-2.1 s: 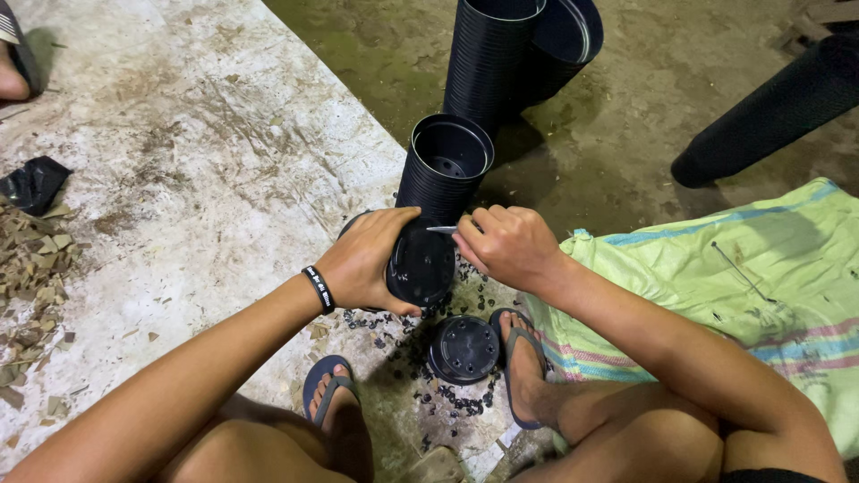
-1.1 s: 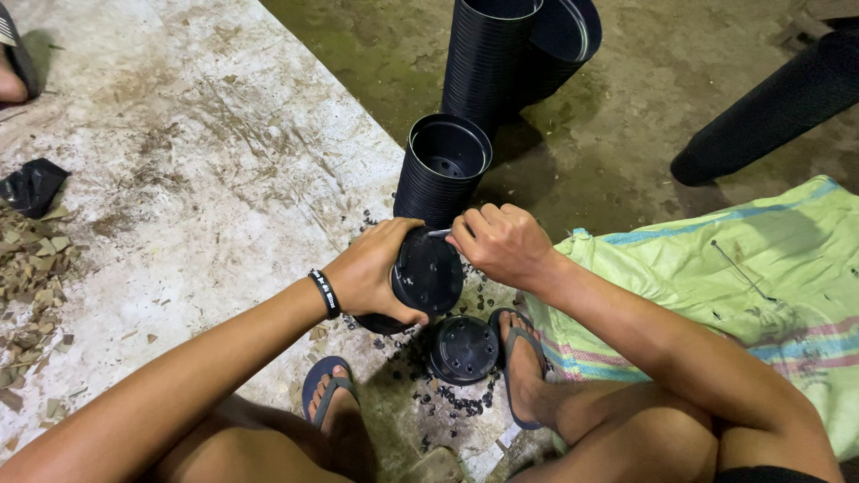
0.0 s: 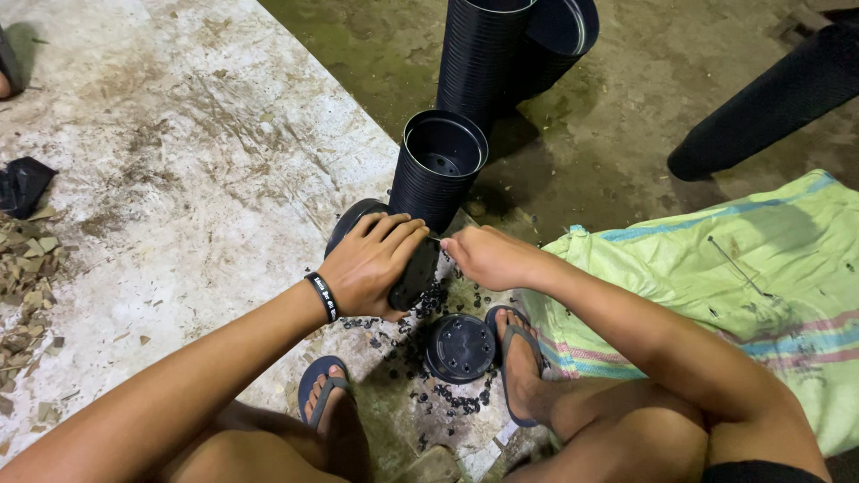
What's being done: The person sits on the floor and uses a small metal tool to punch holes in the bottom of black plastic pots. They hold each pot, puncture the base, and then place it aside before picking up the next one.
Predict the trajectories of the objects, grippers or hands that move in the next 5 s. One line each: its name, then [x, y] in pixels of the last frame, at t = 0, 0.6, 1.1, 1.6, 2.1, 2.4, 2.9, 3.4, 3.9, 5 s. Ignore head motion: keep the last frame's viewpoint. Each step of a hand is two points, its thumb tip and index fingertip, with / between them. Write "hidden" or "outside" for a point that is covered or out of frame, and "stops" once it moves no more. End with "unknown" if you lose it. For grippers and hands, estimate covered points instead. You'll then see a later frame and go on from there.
small metal knife: [439, 241] [439, 228] [441, 224] [435, 223] [460, 221] [456, 241] [441, 245] [439, 243] [443, 237] [448, 229]
black plastic pot: [384, 254] [373, 232] [376, 226] [378, 216] [389, 232] [390, 236] [390, 244] [377, 227] [371, 217] [382, 203]
left hand: [398, 308]/[421, 225] [395, 296]/[408, 206] [400, 288]/[404, 197] [400, 271]/[414, 203] [402, 283]/[377, 179] [398, 282]/[374, 181] [404, 287]/[386, 191] [397, 290]/[410, 195] [400, 282]/[388, 180] [406, 268]/[404, 195]
right hand: [444, 242]/[464, 260] [445, 232]/[444, 235] [445, 238]/[447, 228] [443, 227]/[443, 254] [470, 229]/[471, 232] [469, 252]/[471, 241] [455, 255]/[450, 229] [442, 251]/[457, 250] [451, 238]/[450, 240] [453, 228]/[458, 255]

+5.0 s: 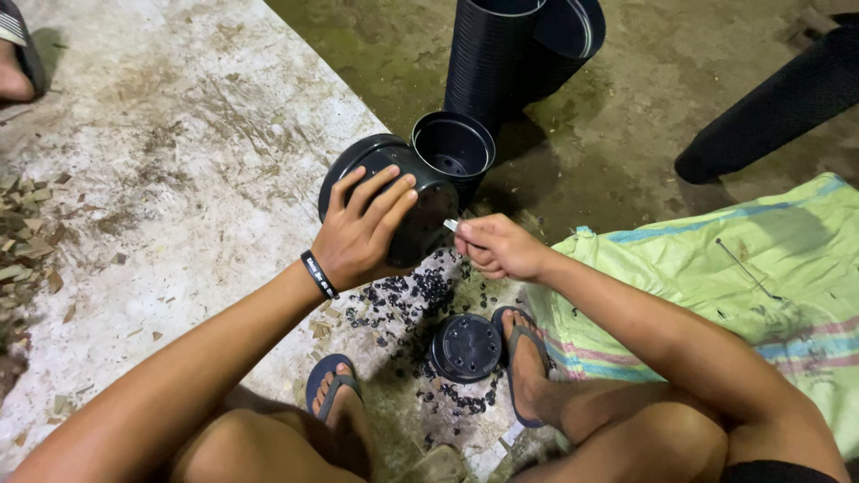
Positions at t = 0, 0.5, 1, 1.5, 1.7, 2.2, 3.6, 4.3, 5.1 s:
small metal knife: [456, 227] [464, 210] [432, 246] [426, 251] [424, 248] [423, 251] [431, 253] [439, 246] [442, 172]
black plastic pot: [391, 200] [387, 203] [407, 244] [411, 250] [410, 249] [382, 216] [380, 187] [370, 186] [461, 80]
left hand: [414, 265]/[413, 191] [402, 256]/[362, 155] [421, 288]/[406, 186] [423, 294]/[409, 194] [429, 287]/[409, 191] [406, 273]/[413, 183] [413, 252]/[411, 172] [410, 243]/[379, 158] [433, 252]/[420, 198]
right hand: [461, 226]/[466, 252] [474, 223]/[475, 232] [447, 255]/[442, 232] [444, 260]/[433, 232] [451, 256]/[432, 226] [429, 262]/[442, 254] [432, 263]/[435, 262] [452, 245]/[447, 276] [485, 124]/[493, 116]

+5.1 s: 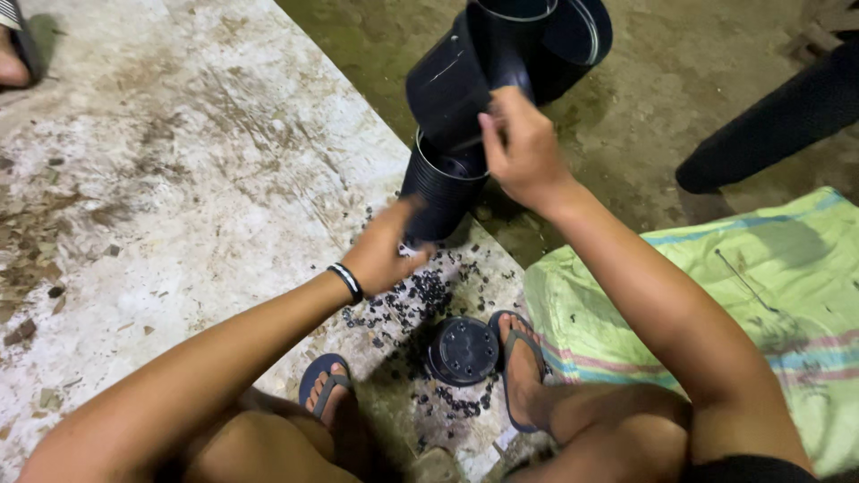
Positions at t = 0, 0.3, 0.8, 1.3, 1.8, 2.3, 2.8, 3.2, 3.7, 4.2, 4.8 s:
small metal knife: [443, 172] [444, 148] [456, 215] [491, 260] [481, 273] hidden hidden hidden hidden [465, 263] [462, 284]
black plastic pot: [464, 81] [463, 130] [450, 145] stops
short stack of black plastic pots: [463, 350] [465, 349] [465, 332] [445, 289] [474, 291] [463, 296] [463, 305] [465, 307] [455, 296] stops
left hand: [432, 252]/[420, 197] [438, 389]/[461, 316] [470, 353]/[438, 301] [417, 296]/[432, 303] [485, 334]/[435, 274] [489, 317]/[438, 261] [495, 326]/[437, 265] [491, 328]/[458, 270] [489, 326]/[441, 259] [493, 322]/[443, 258] [481, 324]/[454, 265]
right hand: [489, 126]/[497, 118] [462, 154]/[460, 149] [465, 227]/[471, 225] [484, 274]/[485, 280] [476, 284]/[482, 287] [466, 280]/[472, 286] [465, 277]/[472, 283] [465, 273]/[475, 283] [468, 274]/[473, 282] [463, 270]/[476, 280] [469, 290]/[470, 288]

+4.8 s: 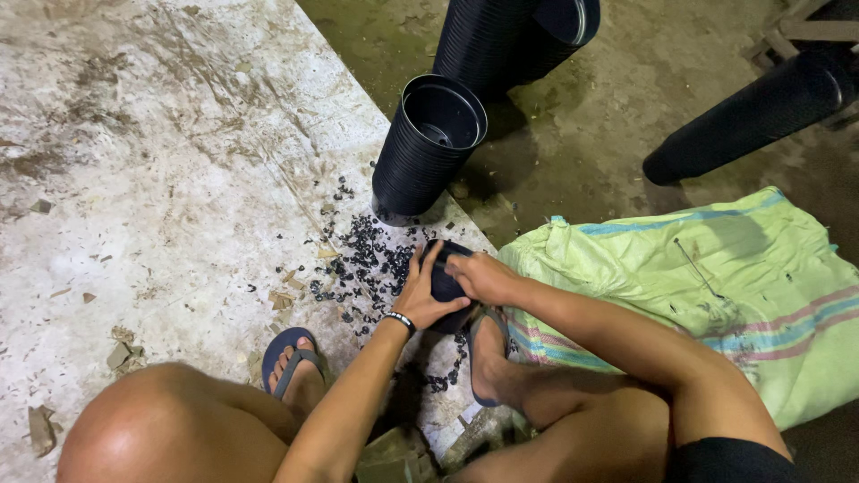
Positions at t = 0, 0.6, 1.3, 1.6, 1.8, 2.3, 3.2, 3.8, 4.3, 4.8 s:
small metal knife: [447, 267] [492, 265] hidden hidden hidden [513, 269] [502, 237] [489, 202] [476, 204] [491, 195]
short stack of black plastic pots: [447, 284] [458, 308] [471, 306] [469, 310] [468, 313] [456, 312] stops
black plastic pot: hidden [451, 306] [461, 303] [460, 307] [459, 310] [469, 297] [476, 215] [432, 217] [434, 222] [439, 227]
left hand: [463, 307]/[438, 247] [431, 306]/[421, 286] [426, 289]/[414, 281] [424, 292]/[414, 279] [425, 293]/[415, 279] [414, 241]/[422, 282] [469, 278]/[443, 138] [428, 273]/[417, 156] [423, 283]/[422, 147] [427, 291]/[429, 149]
right hand: [454, 273]/[455, 271] [503, 278]/[494, 272] [487, 284]/[497, 289] [485, 288]/[491, 293] [487, 295]/[490, 296] [502, 272]/[514, 284] [500, 229]/[509, 169] [489, 218]/[494, 205] [483, 218]/[495, 216] [496, 204]/[517, 202]

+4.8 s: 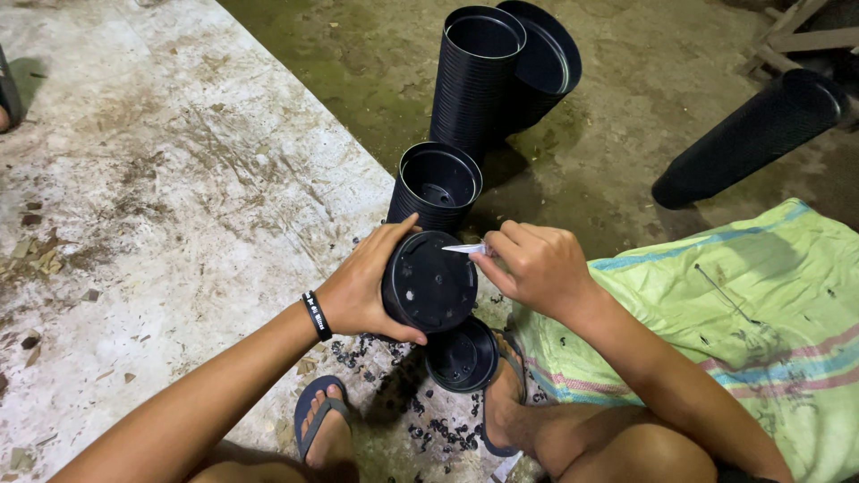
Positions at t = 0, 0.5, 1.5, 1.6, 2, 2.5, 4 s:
small metal knife: [472, 248] [476, 249] [453, 248] [453, 251] [448, 261] [451, 245] [454, 245]
black plastic pot: [428, 282] [420, 282] [399, 275] [392, 270] [382, 262] [381, 247] [391, 241]
left hand: [422, 342]/[412, 213] [418, 335]/[414, 226] [414, 328]/[412, 227] [404, 320]/[417, 232] [383, 311]/[428, 252] [384, 312]/[412, 232] [398, 278]/[428, 236]
right hand: [478, 256]/[496, 252] [480, 256]/[502, 255] [456, 256]/[484, 263] [455, 256]/[483, 267] [453, 263]/[471, 298] [462, 255]/[463, 255] [465, 246]/[463, 271]

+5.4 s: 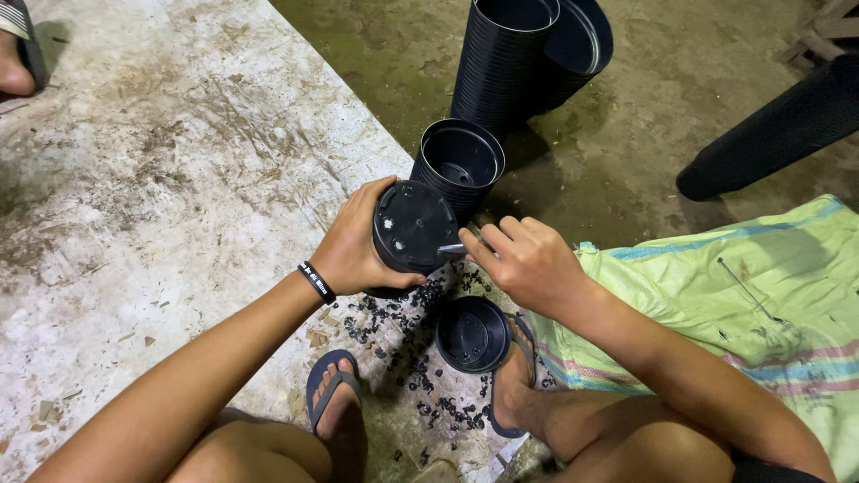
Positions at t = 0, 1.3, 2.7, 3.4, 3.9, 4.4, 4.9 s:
small metal knife: [455, 248] [450, 238] [450, 237] [460, 237] [448, 243] [434, 249] [426, 249]
black plastic pot: [408, 232] [377, 190] [387, 192] [387, 203] [416, 252] [413, 263] [390, 251]
left hand: [422, 280]/[395, 178] [400, 240]/[408, 170] [415, 237]/[413, 183] [407, 249]/[361, 153] [423, 299]/[419, 192] [421, 311]/[426, 207] [405, 294]/[413, 203]
right hand: [477, 258]/[466, 233] [467, 246]/[460, 241] [457, 247]/[460, 255] [473, 248]/[460, 250] [459, 256]/[461, 239] [448, 261]/[446, 233] [441, 259]/[451, 234]

